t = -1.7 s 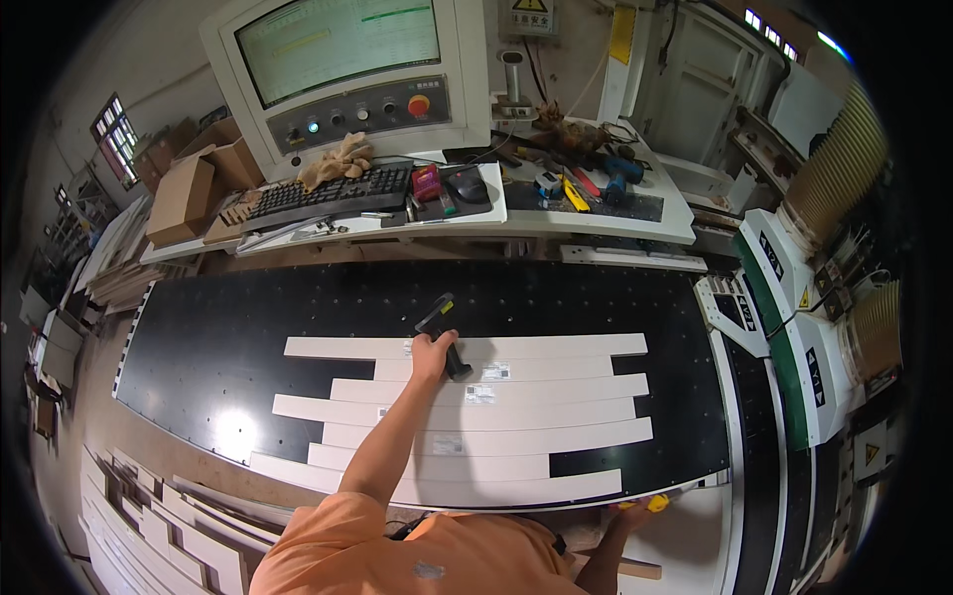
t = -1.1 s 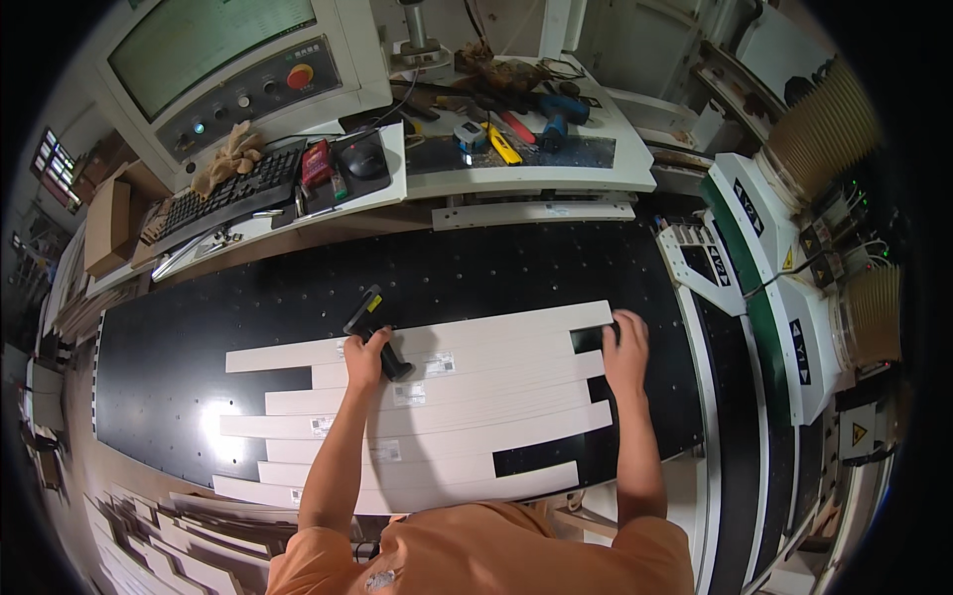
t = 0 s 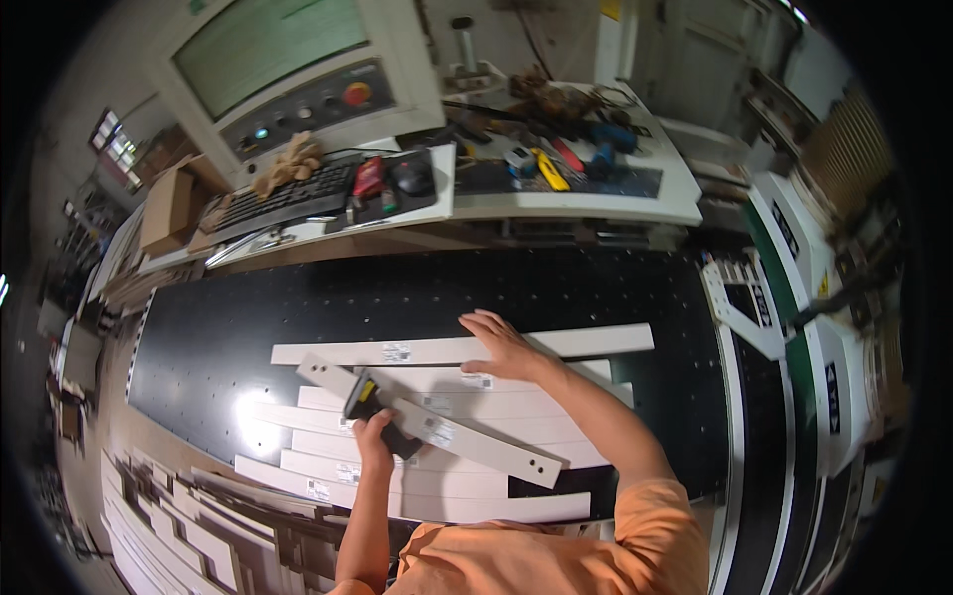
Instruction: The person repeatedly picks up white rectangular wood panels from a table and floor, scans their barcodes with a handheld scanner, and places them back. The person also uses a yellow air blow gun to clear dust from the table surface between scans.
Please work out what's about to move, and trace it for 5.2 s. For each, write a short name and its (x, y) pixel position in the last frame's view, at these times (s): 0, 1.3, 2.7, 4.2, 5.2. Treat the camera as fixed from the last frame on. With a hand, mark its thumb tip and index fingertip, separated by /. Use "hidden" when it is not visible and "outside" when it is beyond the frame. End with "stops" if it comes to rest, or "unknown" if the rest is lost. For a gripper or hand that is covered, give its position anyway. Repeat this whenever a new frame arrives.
black handheld barcode scanner: (372, 409) (333, 440) outside outside outside
white wood panel with drilled holes: (429, 424) (442, 443) hidden hidden hidden
long white wood panel: (459, 350) (574, 241) hidden hidden hidden
left hand: (381, 412)/(383, 406) (336, 439)/(345, 439) outside outside outside
right hand: (464, 370)/(465, 319) (596, 256)/(608, 250) outside outside outside

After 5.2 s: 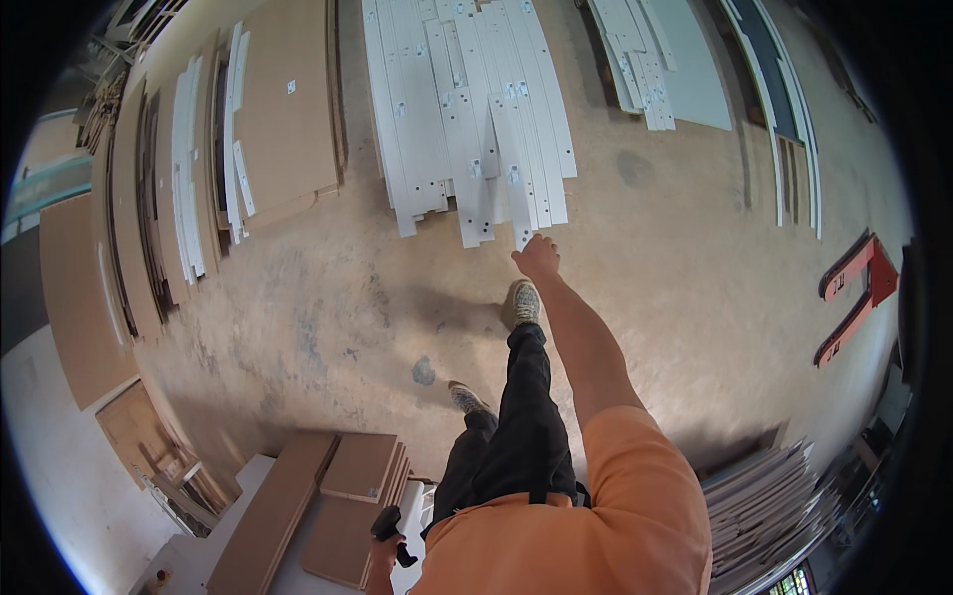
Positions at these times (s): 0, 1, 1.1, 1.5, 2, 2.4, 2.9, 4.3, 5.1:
black handheld barcode scanner: (390, 531) (402, 369) (433, 381) (556, 503) outside outside outside outside outside
left hand: (402, 541)/(397, 540) (402, 384)/(401, 369) (428, 395)/(427, 383) (542, 509)/(547, 496) outside/(563, 593) outside outside stops
right hand: (516, 254)/(537, 241) (501, 490)/(501, 492) (489, 497)/(487, 496) (489, 535)/(485, 532) outside outside outside outside outside

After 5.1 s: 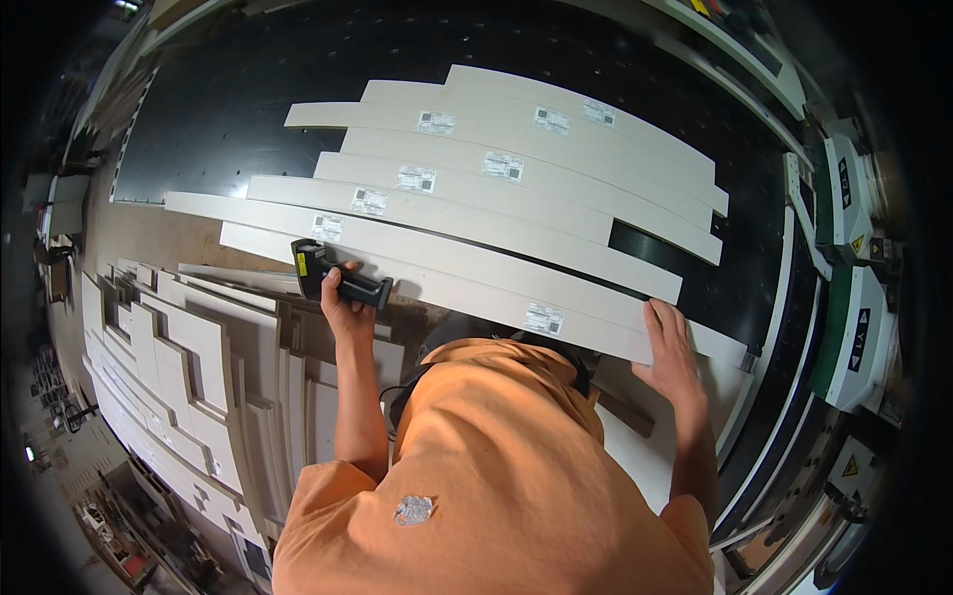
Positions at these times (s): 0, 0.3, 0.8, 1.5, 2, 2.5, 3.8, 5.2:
black handheld barcode scanner: (328, 274) (336, 248) (348, 214) (332, 212) (293, 231) (290, 228) (486, 303) (475, 308)
pair of long white wood panels: (447, 268) (438, 256) (430, 223) (434, 213) (440, 213) (445, 205) (489, 211) (497, 220)
left hand: (331, 270)/(350, 267) (343, 248)/(355, 255) (360, 217)/(363, 231) (345, 219)/(346, 228) (299, 256)/(296, 253) (300, 251)/(296, 254) (494, 338)/(472, 341) (488, 346)/(465, 343)
right hand: (643, 359)/(650, 306) (641, 348)/(650, 300) (643, 331)/(655, 284) (642, 314)/(660, 269) (634, 298)/(657, 260) (630, 307)/(654, 271) (643, 308)/(668, 281) (635, 301)/(659, 273)

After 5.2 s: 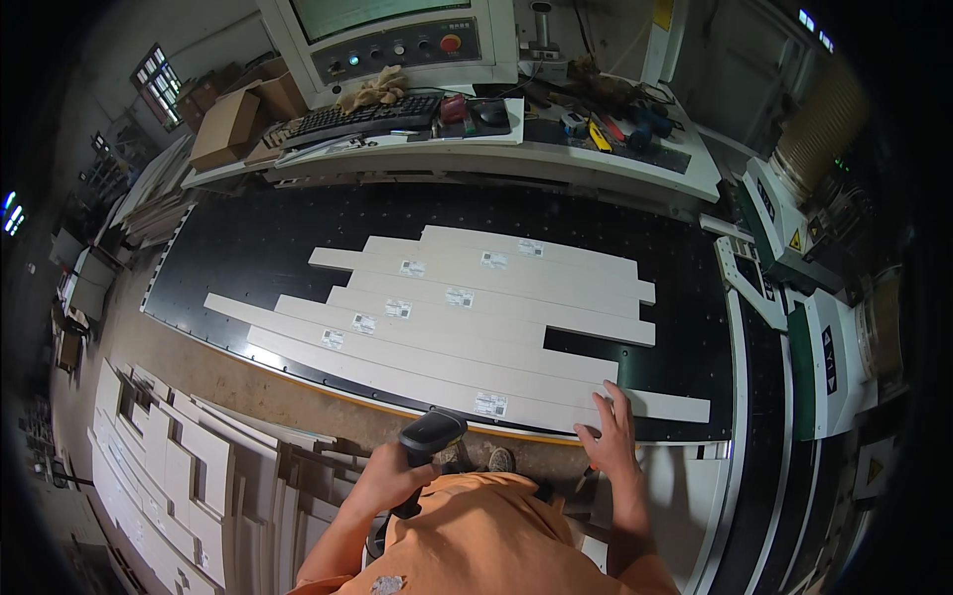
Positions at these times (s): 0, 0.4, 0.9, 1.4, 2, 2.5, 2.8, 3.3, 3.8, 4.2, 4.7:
black handheld barcode scanner: (426, 442) (423, 414) (401, 370) (410, 358) (279, 476) outside outside (256, 572) (324, 464) (390, 422) (385, 425)
pair of long white wood panels: (424, 372) (429, 372) (436, 360) (440, 356) (423, 342) stops
pair of short white wood panels: hidden hidden hidden (171, 528) (171, 528) (171, 528) (171, 524) (214, 547) (338, 451) (410, 407) (411, 406)
left hand: (436, 469)/(421, 470) (433, 433)/(433, 435) (413, 374)/(416, 380) (426, 367)/(429, 371) (289, 476)/(293, 473) outside/(268, 594) outside (262, 573)/(258, 566) (326, 468)/(332, 459) (396, 425)/(405, 425) (398, 436)/(406, 434)
right hand: (581, 427)/(597, 398) (542, 433)/(556, 399) (530, 413)/(539, 378) (543, 398)/(548, 364) (390, 468)/(373, 436) (216, 559)/(184, 532) (208, 556)/(189, 529) (274, 558)/(234, 527) (428, 497)/(398, 449) (495, 453)/(477, 413) (490, 452)/(480, 414)

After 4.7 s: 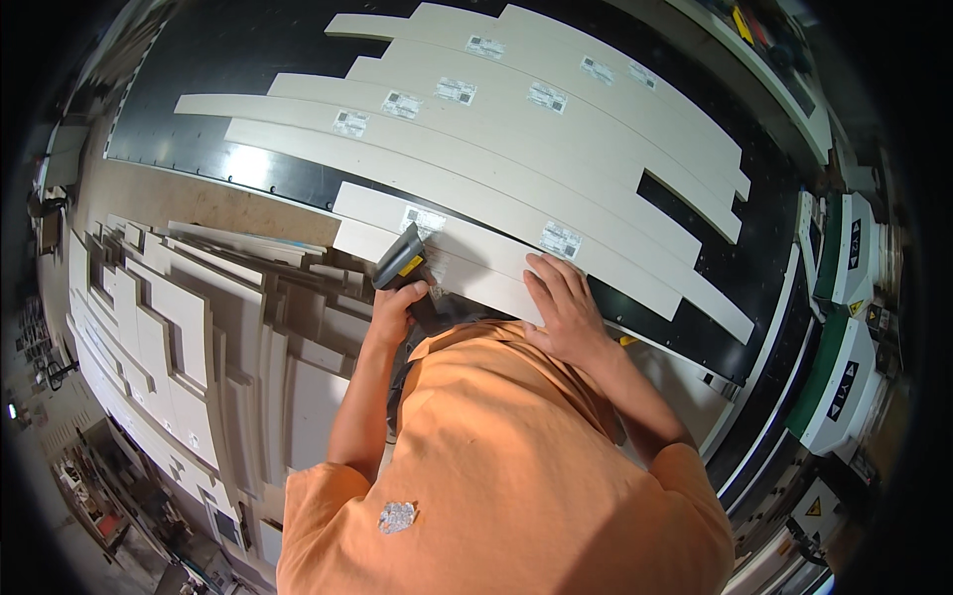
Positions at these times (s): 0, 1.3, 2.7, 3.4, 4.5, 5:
black handheld barcode scanner: (404, 268) (420, 229) (386, 286) (451, 255) (554, 167) (547, 172)
yellow air blow gun: (625, 341) (625, 341) (625, 341) hidden hidden (671, 400)
pair of short white wood panels: (447, 253) (454, 220) (461, 223) (462, 223) (476, 223) (476, 223)
left hand: (420, 285)/(428, 279) (435, 244)/(440, 236) (390, 323)/(379, 316) (444, 297)/(436, 291) (555, 200)/(515, 184) (602, 58)/(586, 38)
right hand: (530, 322)/(531, 275) (530, 291)/(534, 248) (530, 288)/(536, 244) (523, 296)/(539, 256) (589, 326)/(588, 324) (658, 390)/(654, 385)

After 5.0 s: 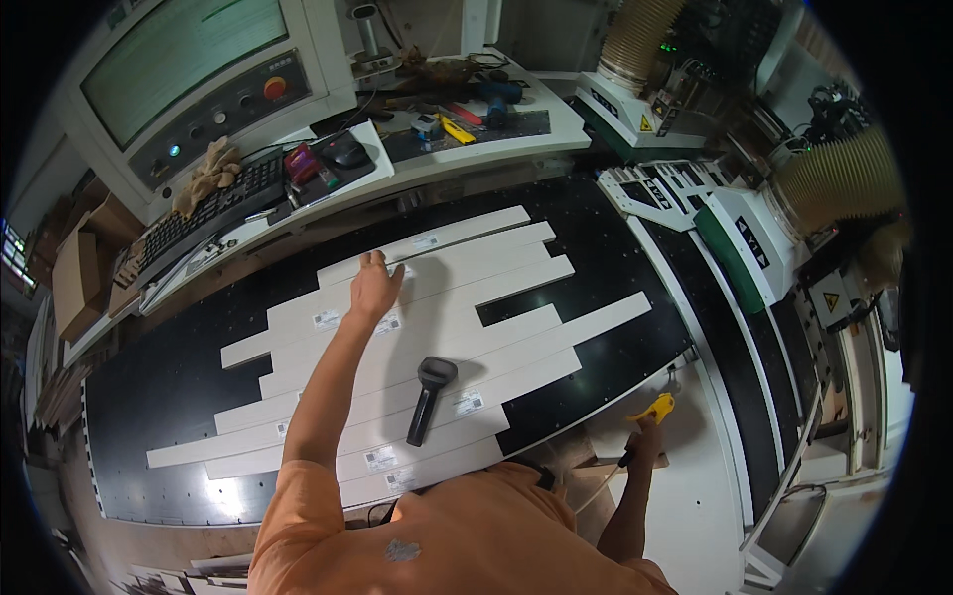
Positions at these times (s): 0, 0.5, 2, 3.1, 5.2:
black handheld barcode scanner: (430, 391) (430, 391) (430, 391) (419, 387) (371, 407)
yellow air blow gun: (657, 409) (612, 409) (649, 417) hidden hidden
long white wood panel: hidden hidden hidden (491, 183) (449, 377)
narrow white wood panel: (424, 242) (425, 245) (424, 243) (429, 243) (463, 221)
left hand: (400, 267)/(381, 260) (406, 256)/(393, 255) (397, 265)/(382, 253) (426, 406)/(416, 417) (370, 406)/(361, 407)
right hand: (641, 415)/(637, 415) (593, 433)/(592, 435) (646, 409)/(632, 407) (554, 240)/(554, 229) (468, 229)/(460, 217)

